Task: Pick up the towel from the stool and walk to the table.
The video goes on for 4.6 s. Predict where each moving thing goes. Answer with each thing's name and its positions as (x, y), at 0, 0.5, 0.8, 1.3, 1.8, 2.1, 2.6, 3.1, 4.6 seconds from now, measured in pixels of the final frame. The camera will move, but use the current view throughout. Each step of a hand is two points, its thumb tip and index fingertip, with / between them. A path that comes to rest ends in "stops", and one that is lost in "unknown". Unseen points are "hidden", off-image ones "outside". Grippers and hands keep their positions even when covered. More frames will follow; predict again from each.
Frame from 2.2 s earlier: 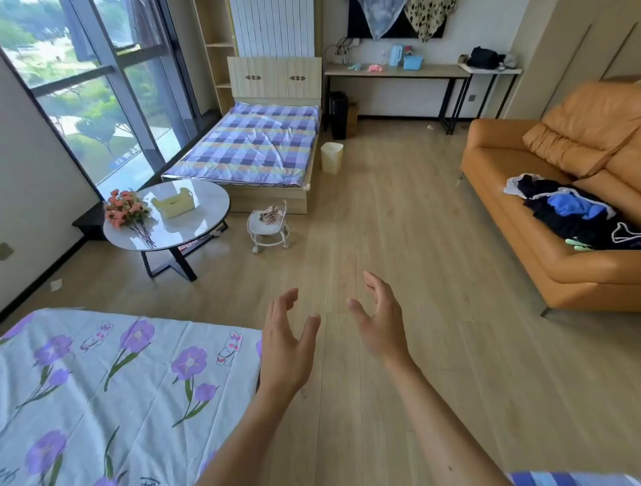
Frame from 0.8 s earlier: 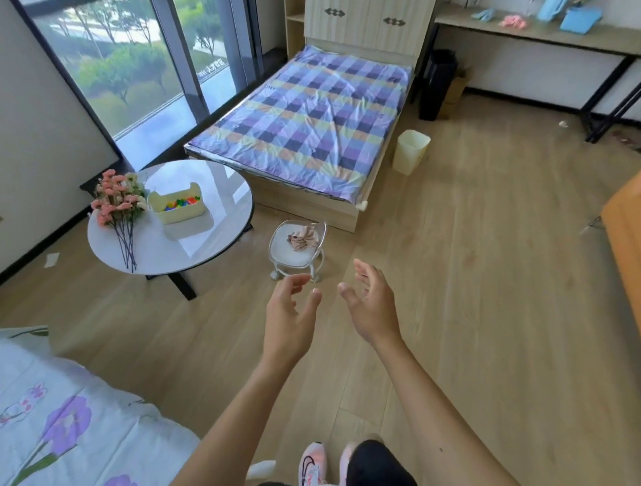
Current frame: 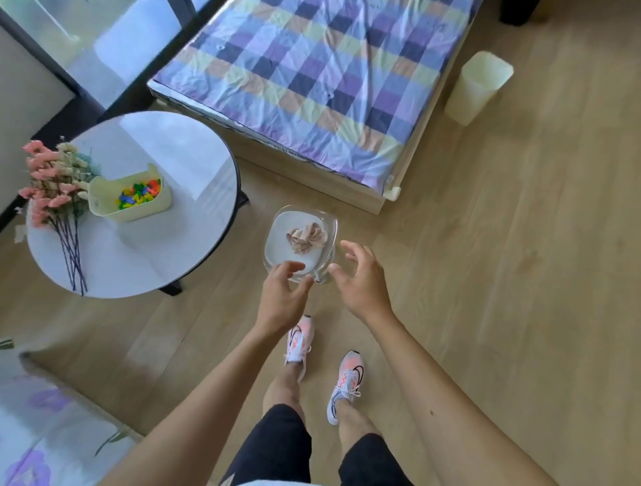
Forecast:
light brown towel: (306, 238) (306, 238) (311, 234) (313, 229) (341, 213) (404, 205) (591, 104) outside outside
left hand: (310, 273)/(303, 266) (315, 247)/(311, 241) (316, 249)/(313, 240) (310, 237)/(306, 237) (347, 218)/(336, 204) (411, 196)/(409, 179) outside outside outside
right hand: (332, 265)/(339, 243) (336, 243)/(342, 231) (340, 253)/(346, 241) (344, 257)/(350, 246) (384, 238)/(395, 223) (475, 221)/(492, 201) outside outside outside

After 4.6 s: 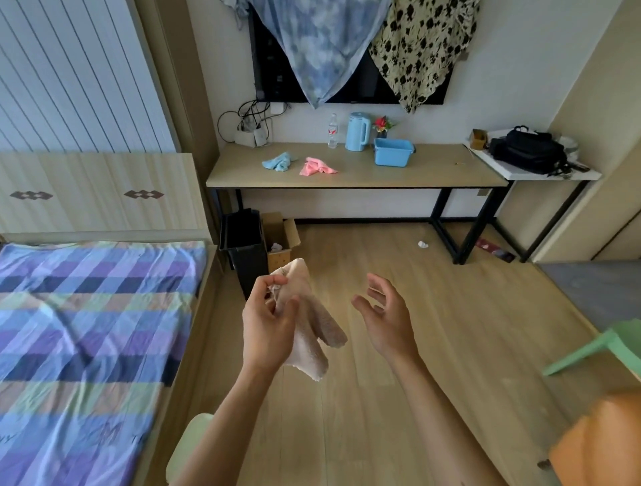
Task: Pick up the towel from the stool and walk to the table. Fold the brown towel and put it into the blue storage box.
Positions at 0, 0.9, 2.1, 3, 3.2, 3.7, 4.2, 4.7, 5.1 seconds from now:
light brown towel: (306, 316) (357, 158) (354, 132) (340, 145) (337, 134) (344, 121) (346, 117) (344, 115) (345, 140)
pink towel: (317, 167) (317, 167) (317, 167) (301, 158) stops
left hand: (292, 295)/(287, 283) (349, 148)/(346, 142) (351, 127)/(348, 126) (320, 162)/(314, 165) (329, 127)/(333, 139) (342, 117)/(341, 117) (344, 109)/(345, 108) (333, 111)/(332, 108) (332, 146)/(333, 144)
right hand: (354, 294)/(367, 272) (374, 155)/(377, 147) (353, 125)/(351, 126) (342, 144)/(342, 141) (340, 136)/(341, 133) (347, 122)/(349, 120) (351, 120)/(352, 121) (358, 115)/(363, 115) (356, 141)/(363, 143)

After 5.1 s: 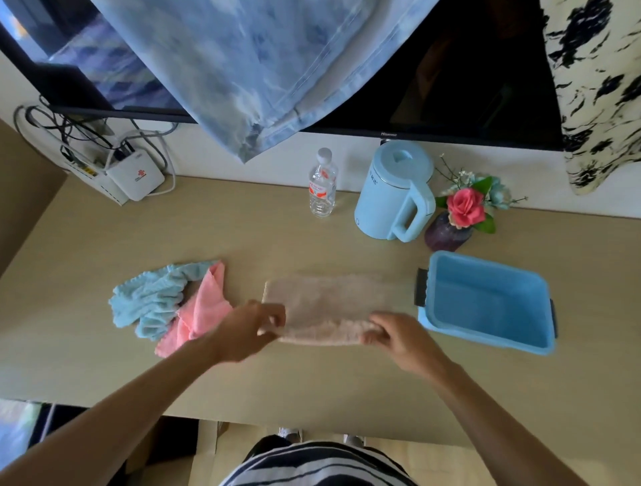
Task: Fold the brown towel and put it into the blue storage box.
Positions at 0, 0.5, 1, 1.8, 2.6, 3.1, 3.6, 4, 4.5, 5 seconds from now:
light brown towel: (325, 309) (329, 354) (327, 349) (330, 332) (327, 341) (327, 334) (329, 326) (328, 326) (332, 329) (339, 342)
left hand: (275, 334)/(278, 331) (277, 363)/(278, 357) (273, 327)/(277, 320) (318, 356)/(323, 325) (316, 413)/(328, 372) (325, 362)/(326, 366) (314, 328)/(302, 335) (303, 328)/(303, 302) (324, 352)/(326, 310) (320, 337)/(311, 323)
right hand: (357, 335)/(383, 338) (371, 372)/(382, 373) (375, 330)/(370, 326) (373, 368)/(363, 338) (360, 399)/(356, 384) (345, 350)/(353, 371) (351, 324)/(362, 326) (349, 322)/(358, 312) (337, 348)/(348, 333) (349, 362)/(367, 353)

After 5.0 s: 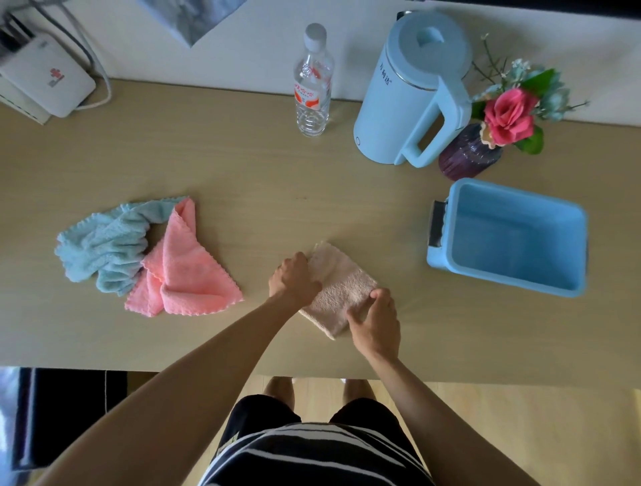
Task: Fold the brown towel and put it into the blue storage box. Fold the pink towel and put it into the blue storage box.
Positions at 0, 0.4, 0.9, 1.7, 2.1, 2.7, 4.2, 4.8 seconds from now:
light brown towel: (338, 288) (335, 285) (428, 248) (527, 244) (508, 249) (495, 247) stops
pink towel: (182, 269) (182, 269) (182, 269) (182, 269) (182, 269) (182, 269) (184, 265) (234, 282)
left hand: (316, 283)/(304, 267) (317, 284)/(308, 276) (406, 249)/(420, 212) (502, 259)/(505, 219) (483, 267)/(492, 220) (469, 265)/(476, 226) (219, 300)/(219, 300) (183, 239)/(184, 264)
right hand: (349, 308)/(369, 297) (351, 297)/(367, 285) (443, 277)/(447, 244) (543, 257)/(543, 217) (526, 247)/(523, 226) (508, 259)/(503, 231) (264, 301)/(268, 265) (247, 275)/(234, 259)

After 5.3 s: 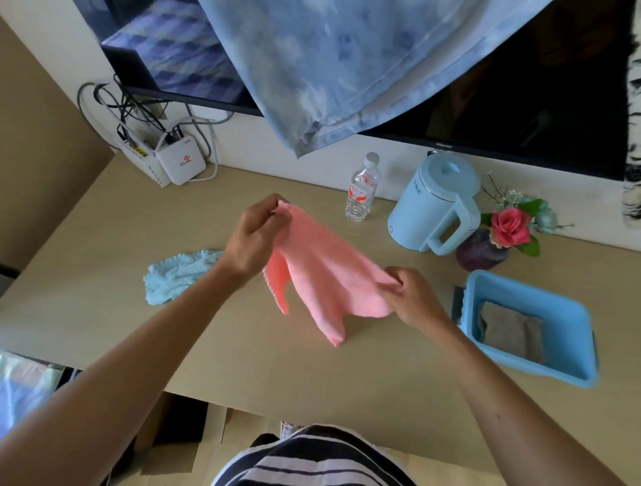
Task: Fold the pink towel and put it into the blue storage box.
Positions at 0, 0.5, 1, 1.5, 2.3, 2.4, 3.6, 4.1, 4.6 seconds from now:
pink towel: (322, 271) (334, 285) (323, 341) (323, 331) (337, 309) (350, 311) (355, 327) stops
left hand: (286, 212)/(286, 227) (262, 273)/(263, 283) (266, 330)/(268, 335) (267, 307)/(265, 314) (327, 358)/(337, 332) (320, 350)/(338, 328) (336, 322)/(331, 329) (329, 321)/(326, 298) (346, 356)/(348, 310)
right hand: (376, 288)/(387, 295) (388, 310)/(392, 307) (380, 365)/(379, 350) (376, 315)/(371, 316) (378, 359)/(370, 335) (377, 380)/(370, 348) (373, 326)/(379, 337) (374, 314)/(382, 319) (355, 352)/(366, 327)

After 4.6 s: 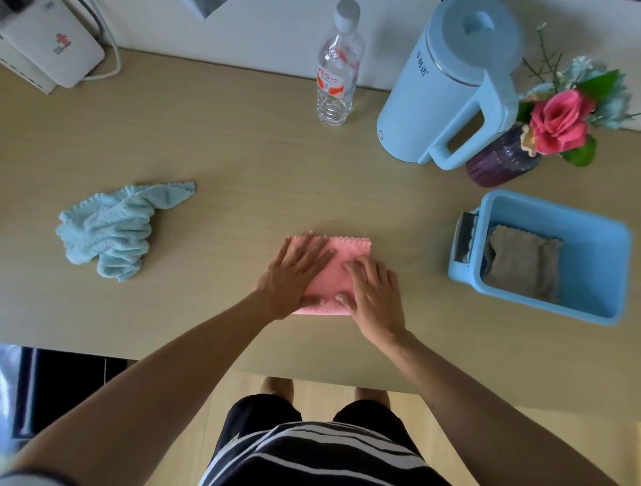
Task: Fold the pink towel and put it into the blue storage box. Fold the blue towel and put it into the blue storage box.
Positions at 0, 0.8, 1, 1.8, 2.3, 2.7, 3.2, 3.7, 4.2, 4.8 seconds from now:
pink towel: (334, 275) (349, 271) (368, 256) (559, 244) (515, 256) (500, 259) (507, 258) (528, 258) stops
left hand: (326, 302)/(327, 248) (341, 273)/(339, 268) (371, 260)/(369, 237) (550, 243)/(560, 225) (513, 277)/(515, 233) (498, 282)/(507, 237) (514, 280)/(509, 237) (445, 250)/(434, 213) (265, 253)/(249, 228) (153, 234)/(136, 215)
right hand: (336, 297)/(350, 267) (367, 305)/(391, 278) (385, 282)/(421, 256) (615, 267)/(607, 246) (571, 275)/(560, 244) (550, 271)/(545, 259) (550, 270)/(547, 248) (493, 240)/(510, 205) (324, 246)/(335, 204) (272, 263)/(275, 228)

